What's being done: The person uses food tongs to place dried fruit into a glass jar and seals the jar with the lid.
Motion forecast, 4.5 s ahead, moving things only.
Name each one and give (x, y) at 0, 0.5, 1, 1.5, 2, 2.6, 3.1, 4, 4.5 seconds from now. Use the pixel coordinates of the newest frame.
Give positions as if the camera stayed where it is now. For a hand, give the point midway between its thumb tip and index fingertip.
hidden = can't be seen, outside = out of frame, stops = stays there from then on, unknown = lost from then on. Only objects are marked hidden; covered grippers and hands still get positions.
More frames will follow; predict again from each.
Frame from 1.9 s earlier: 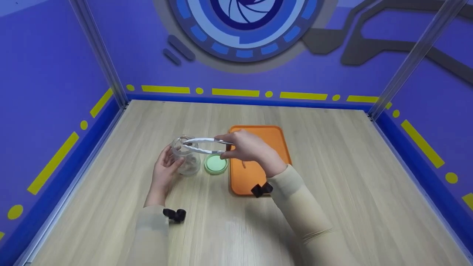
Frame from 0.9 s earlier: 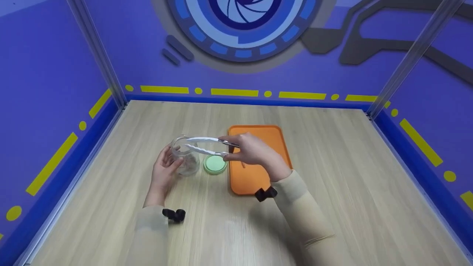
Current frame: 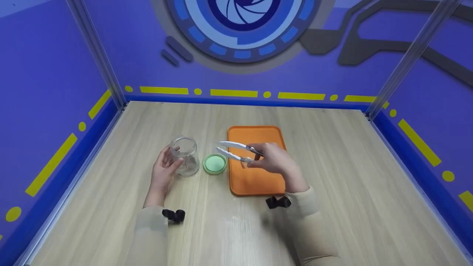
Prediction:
metal food tongs with white tips: (248, 154) (257, 157) (266, 162) (266, 165) (265, 165) (266, 164) (266, 162) (257, 155) (242, 154)
thin strip of dried fruit: (242, 165) (242, 165) (242, 165) (242, 165) (239, 161) (238, 159) (237, 155) (222, 140) (203, 140)
right hand: (248, 161) (258, 166) (268, 174) (268, 176) (266, 175) (267, 174) (267, 172) (256, 163) (240, 160)

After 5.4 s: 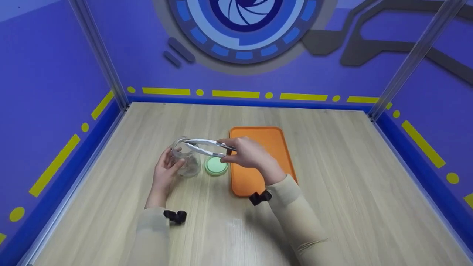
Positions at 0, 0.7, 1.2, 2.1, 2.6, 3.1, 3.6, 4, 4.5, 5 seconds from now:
metal food tongs with white tips: (222, 149) (223, 149) (225, 150) (258, 146) (281, 145) (306, 146) (314, 153) (315, 156) (316, 158) (315, 161)
right hand: (221, 155) (220, 155) (225, 156) (256, 153) (280, 153) (303, 150) (313, 156) (315, 160) stops

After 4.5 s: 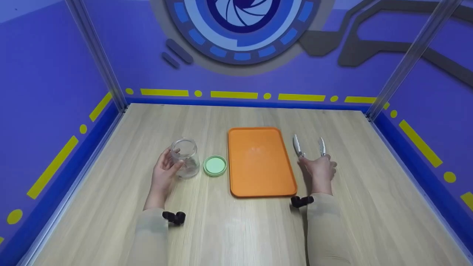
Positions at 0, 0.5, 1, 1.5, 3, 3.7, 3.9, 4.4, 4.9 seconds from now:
round green lid: (215, 166) (215, 166) (215, 166) (215, 166) (215, 166) (214, 166) (215, 162) (218, 154) (218, 151)
right hand: (314, 161) (314, 162) (314, 162) (314, 163) (227, 163) (217, 169) (219, 165) (221, 157) (219, 154)

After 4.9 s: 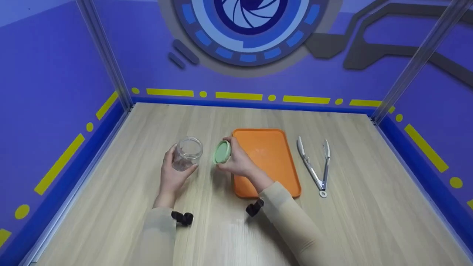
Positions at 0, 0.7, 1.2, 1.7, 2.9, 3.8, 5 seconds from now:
round green lid: (222, 151) (216, 148) (205, 145) (201, 147) stops
right hand: (223, 155) (216, 149) (206, 148) (201, 150) stops

